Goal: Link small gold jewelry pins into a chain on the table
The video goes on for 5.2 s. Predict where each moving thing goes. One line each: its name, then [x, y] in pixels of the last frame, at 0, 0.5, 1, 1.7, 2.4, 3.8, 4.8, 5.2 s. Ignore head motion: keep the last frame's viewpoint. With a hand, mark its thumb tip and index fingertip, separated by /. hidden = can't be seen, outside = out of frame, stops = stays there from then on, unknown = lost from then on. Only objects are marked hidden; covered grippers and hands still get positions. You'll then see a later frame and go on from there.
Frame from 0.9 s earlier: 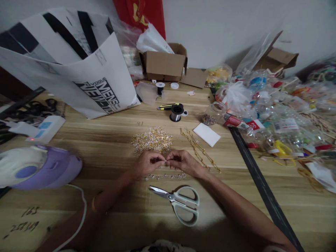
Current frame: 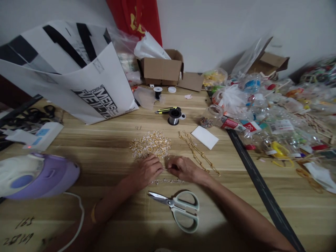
left hand: [163, 169]/[160, 173] [161, 171]/[159, 173] [162, 171]/[159, 173] [143, 147]/[146, 147] [146, 145]/[146, 146] [146, 148]/[148, 149] stops
right hand: [171, 170]/[170, 171] [171, 169]/[173, 171] [171, 166]/[175, 169] [169, 162]/[171, 164] [150, 147]/[144, 143] [157, 139]/[153, 139] [158, 142]/[157, 143] [160, 140]/[158, 142]

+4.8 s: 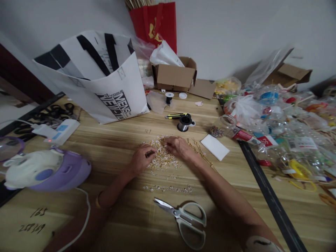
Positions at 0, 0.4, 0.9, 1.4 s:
left hand: [155, 153]/[157, 154] [156, 153]/[157, 153] [155, 153]/[158, 153] [150, 149]/[151, 149]

